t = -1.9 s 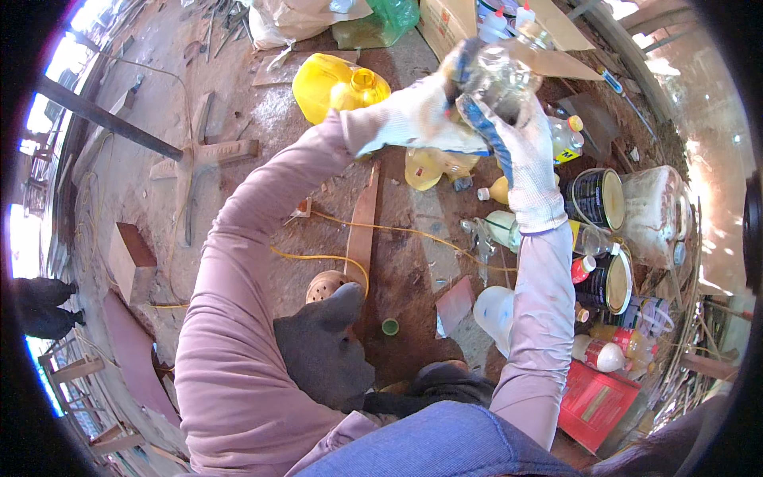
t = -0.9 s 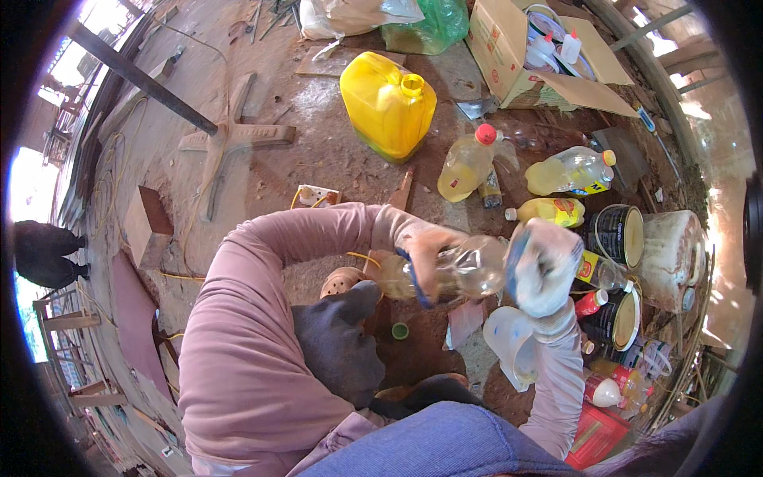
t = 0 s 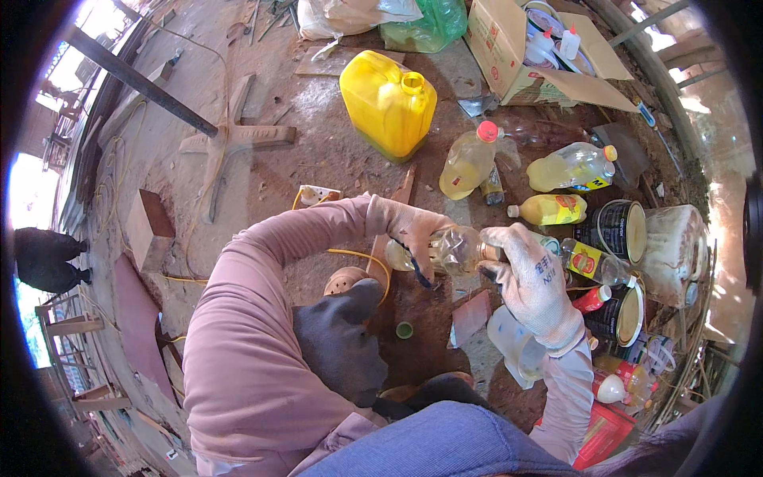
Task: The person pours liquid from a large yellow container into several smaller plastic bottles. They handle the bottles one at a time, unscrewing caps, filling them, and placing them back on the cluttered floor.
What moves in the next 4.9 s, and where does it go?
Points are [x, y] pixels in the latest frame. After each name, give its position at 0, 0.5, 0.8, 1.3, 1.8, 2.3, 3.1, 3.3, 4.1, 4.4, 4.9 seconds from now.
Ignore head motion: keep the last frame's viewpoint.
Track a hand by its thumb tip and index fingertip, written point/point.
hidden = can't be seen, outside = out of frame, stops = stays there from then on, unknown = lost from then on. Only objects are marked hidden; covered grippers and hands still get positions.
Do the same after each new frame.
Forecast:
clear plastic bottle with brown cap: [446, 250] [471, 229] [475, 227] [477, 198] [437, 122] [392, 50] [351, 36] [341, 36] [342, 56] [356, 67] [359, 68]
left hand: [425, 284]/[458, 265] [450, 262]/[483, 225] [454, 260]/[483, 217] [459, 248]/[493, 207] [443, 137]/[455, 107] [377, 28]/[389, 12] [332, 15]/outside [323, 28]/[333, 8] [353, 82]/[337, 44] [347, 94]/[337, 48] [345, 87]/[342, 44]
right hand: [496, 262]/[494, 236] [522, 236]/[514, 218] [522, 230]/[518, 214] [530, 215]/[528, 186] [619, 179]/[617, 148] [663, 195]/[647, 159] [662, 197]/[650, 161] [647, 190]/[650, 161] [650, 191]/[651, 163] [647, 190]/[647, 160] [642, 187]/[640, 159]

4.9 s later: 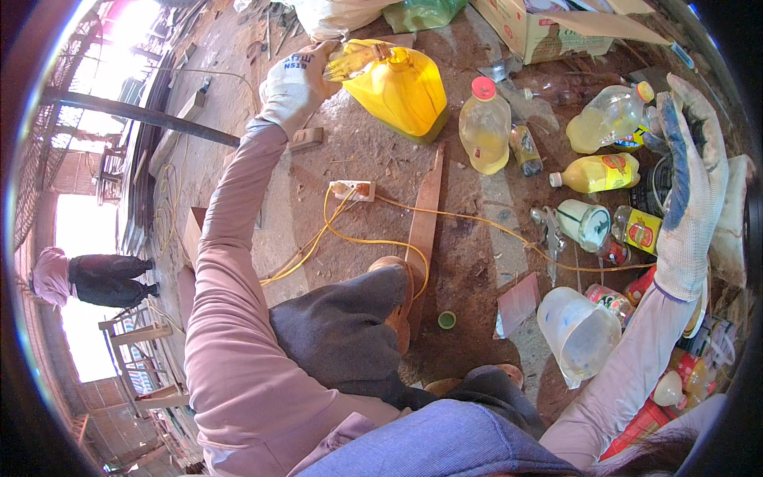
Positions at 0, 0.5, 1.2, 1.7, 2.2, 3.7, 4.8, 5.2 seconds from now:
clear plastic bottle with brown cap: [349, 61] [348, 60] [348, 58] [348, 58] [352, 62] [341, 58] [442, 244] [476, 264]
left hand: [339, 83]/[326, 44] [335, 78]/[329, 45] [335, 77]/[329, 46] [328, 76]/[320, 39] [349, 86]/[335, 49] [327, 45]/[337, 30] [415, 262]/[459, 227] [454, 288]/[487, 252]
right hand: [682, 124]/[672, 89] [676, 121]/[668, 84] [673, 125]/[664, 87] [673, 124]/[664, 85] [666, 117]/[659, 84] [647, 116]/[638, 87] [479, 281]/[477, 267] [504, 297]/[506, 272]

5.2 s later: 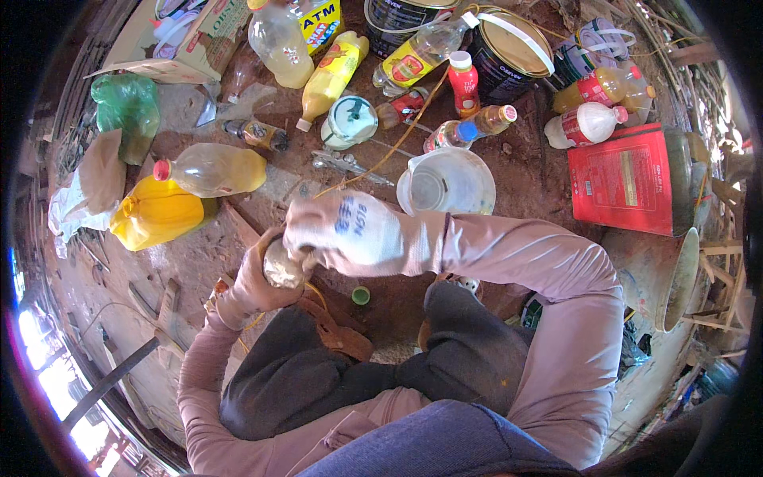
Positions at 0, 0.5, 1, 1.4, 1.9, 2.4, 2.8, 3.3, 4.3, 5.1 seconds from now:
clear plastic bottle with brown cap: [285, 264] [299, 263] [299, 256] [289, 249] [297, 266] [307, 191] [299, 99] [233, 191] [216, 230] [241, 206]
small red bottle with white cap: [464, 83] [464, 83] [464, 83] [464, 83] [464, 83] [464, 83] [462, 87] [456, 98] [558, 31] [558, 31]
small amber drink bottle: [491, 120] [491, 120] [491, 120] [491, 120] [491, 120] [491, 120] [491, 120] [491, 120] [491, 120] [622, 14]
left hand: [304, 289]/[295, 241] [315, 295]/[306, 236] [315, 277]/[305, 224] [315, 271]/[319, 221] [311, 296]/[324, 219] [329, 213]/[306, 148] [330, 118]/[300, 63] [252, 198]/[230, 164] [244, 239]/[201, 196] [262, 223]/[218, 177]
right hand: [323, 260]/[291, 250] [317, 263]/[317, 236] [311, 245]/[323, 225] [305, 245]/[323, 215] [313, 265]/[332, 230] [317, 164]/[347, 158] [451, 51]/[470, 42] [455, 74]/[470, 62] [503, 108]/[511, 68] [638, 3]/[645, 5]

